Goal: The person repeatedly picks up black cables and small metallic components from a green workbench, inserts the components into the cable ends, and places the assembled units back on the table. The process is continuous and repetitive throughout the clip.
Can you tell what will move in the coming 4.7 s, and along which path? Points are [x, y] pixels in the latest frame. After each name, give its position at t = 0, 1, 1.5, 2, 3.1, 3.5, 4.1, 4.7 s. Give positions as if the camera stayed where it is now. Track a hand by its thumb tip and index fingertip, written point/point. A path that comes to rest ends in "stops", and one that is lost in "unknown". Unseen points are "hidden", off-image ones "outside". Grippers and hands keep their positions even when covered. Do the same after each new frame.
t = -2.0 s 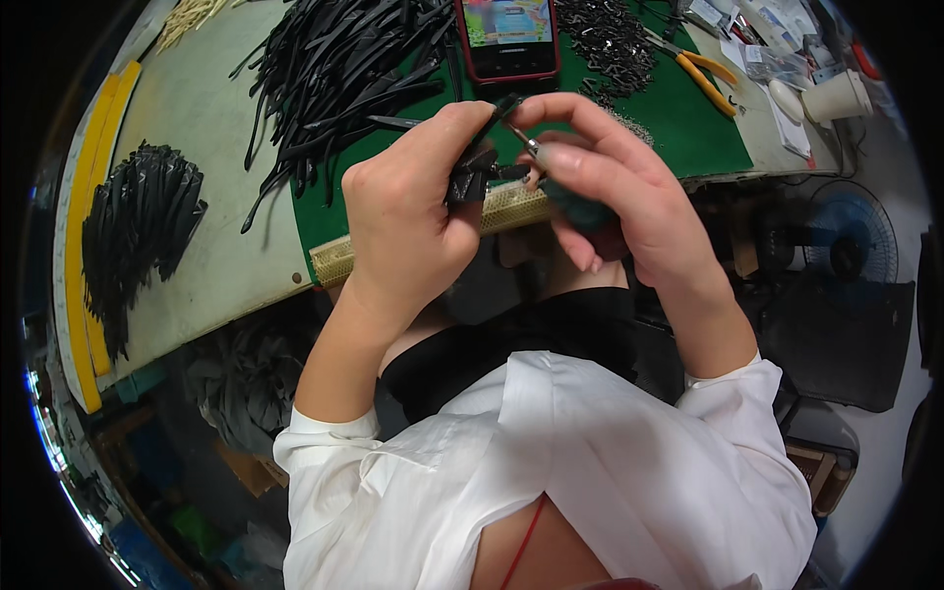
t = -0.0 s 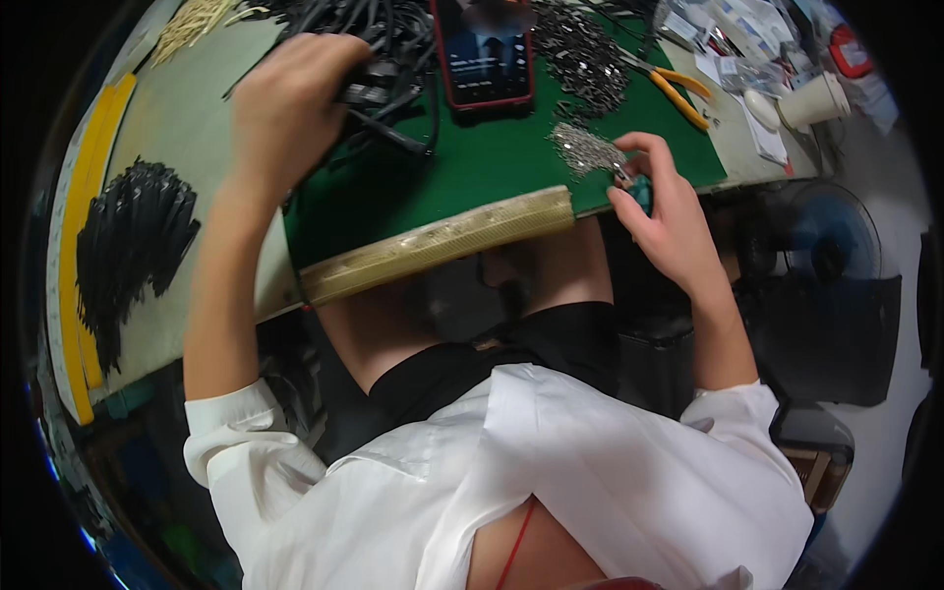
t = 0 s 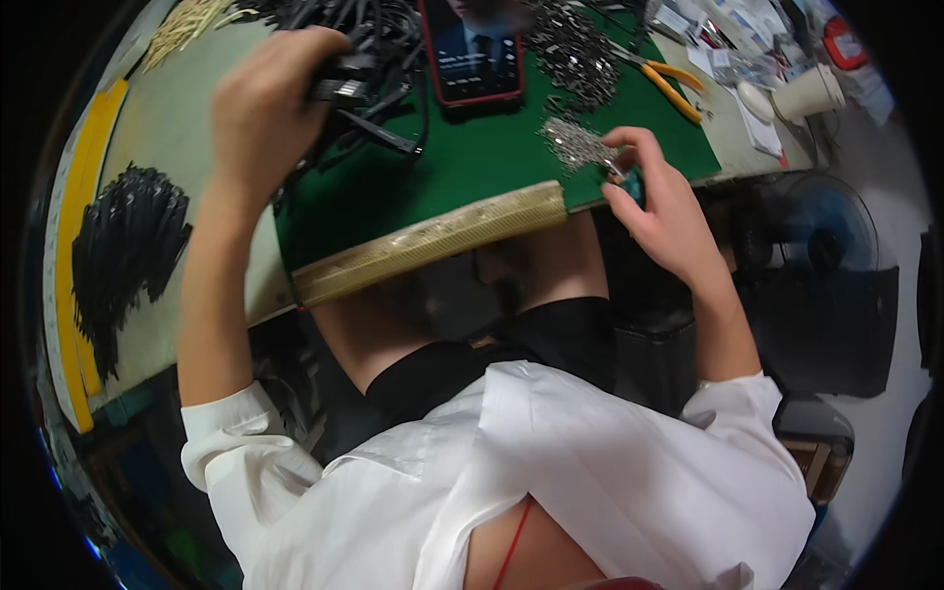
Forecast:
bundle of black eyeglass temple arms: [342, 86] [363, 166] [379, 178] [446, 193] [461, 198] [362, 109] [324, 107] [333, 149]
small green-handled screwdriver: [628, 183] [608, 189] [595, 189] [557, 187] [503, 184] [587, 196] [618, 187] [598, 194]
left hand: [317, 76]/[344, 42] [364, 155]/[397, 83] [370, 172]/[399, 99] [424, 196]/[443, 126] [423, 191]/[437, 138] [337, 117]/[333, 100] [325, 123]/[340, 76] [399, 157]/[381, 121]
right hand: [607, 187]/[609, 147] [600, 193]/[590, 167] [590, 192]/[574, 169] [535, 200]/[507, 149] [490, 193]/[495, 127] [552, 197]/[570, 141] [613, 196]/[601, 167] [592, 200]/[579, 174]

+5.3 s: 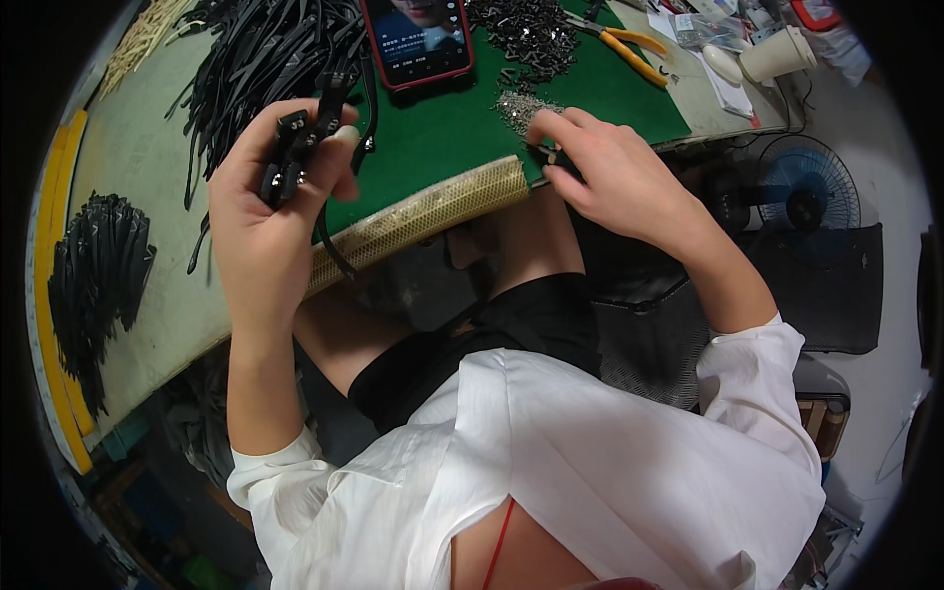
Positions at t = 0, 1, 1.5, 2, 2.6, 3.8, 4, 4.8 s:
bundle of black eyeglass temple arms: [292, 153] [385, 201] [396, 186] [320, 173] [274, 141] [369, 179] [374, 185] [388, 161]
small green-handled screwdriver: [563, 161] [484, 198] [445, 174] [581, 165] [562, 165] [507, 173] [482, 185] [472, 180]
left hand: [344, 146]/[338, 108] [384, 181]/[383, 123] [362, 182]/[368, 134] [299, 181]/[309, 145] [257, 157]/[281, 110] [387, 167]/[384, 109] [369, 189]/[386, 116] [349, 163]/[361, 103]
right hand: [554, 166]/[541, 141] [448, 178]/[417, 136] [427, 184]/[432, 103] [549, 168]/[560, 111] [557, 172]/[546, 146] [477, 172]/[442, 124] [458, 178]/[422, 123] [448, 189]/[459, 116]

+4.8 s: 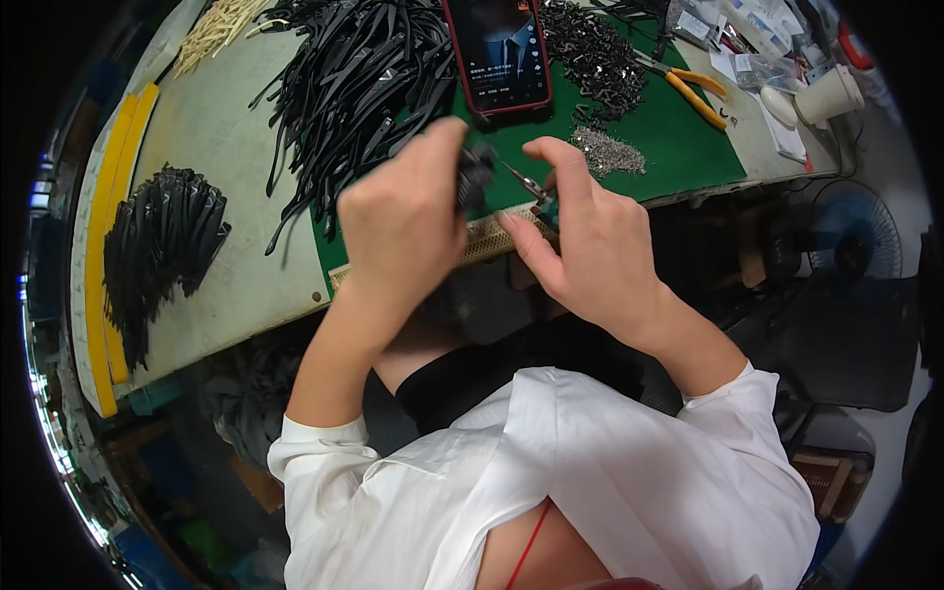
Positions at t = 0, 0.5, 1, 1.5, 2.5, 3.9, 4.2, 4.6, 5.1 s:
bundle of black eyeglass temple arms: [474, 180] [422, 100] [340, 72] [353, 120] [478, 215] [361, 183] [392, 177] [416, 177] [412, 180]
small green-handled screwdriver: [547, 206] [608, 213] [634, 189] [627, 190] [559, 233] [636, 193] [620, 194] stops
left hand: [437, 176]/[454, 124] [415, 119]/[405, 91] [365, 85]/[365, 58] [408, 122]/[399, 80] [480, 200]/[486, 148] [382, 194]/[369, 174] [431, 193]/[431, 156] [452, 190]/[449, 141] [443, 199]/[441, 141]
right hand: [525, 212]/[540, 147] [576, 218]/[591, 169] [625, 198]/[619, 169] [619, 195]/[607, 168] [536, 209]/[518, 168] [631, 196]/[618, 170] [617, 200]/[606, 170] [613, 200]/[602, 172] [611, 203]/[599, 174]

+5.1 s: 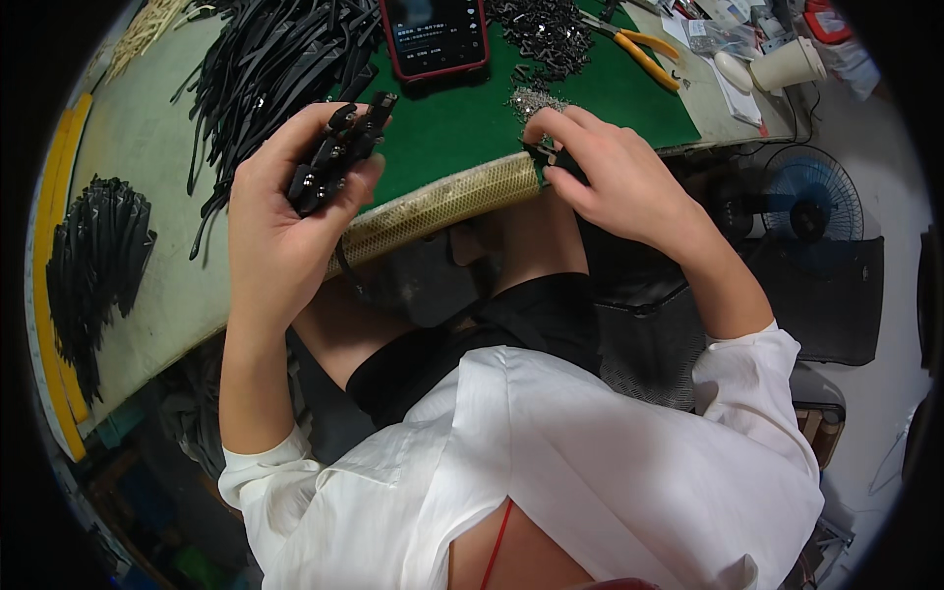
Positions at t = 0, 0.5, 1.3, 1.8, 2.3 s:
bundle of black eyeglass temple arms: [330, 158] [328, 168] [327, 177] [326, 182] [322, 192]
small green-handled screwdriver: [562, 159] [546, 151] [549, 150] [546, 148] [536, 134]
left hand: [366, 176]/[362, 112] [365, 173]/[359, 123] [362, 185]/[358, 139] [361, 188]/[359, 138] [356, 193]/[351, 142]
right hand: [556, 167]/[541, 138] [545, 155]/[529, 127] [543, 154]/[532, 127] [538, 151]/[528, 125] [535, 136]/[516, 113]

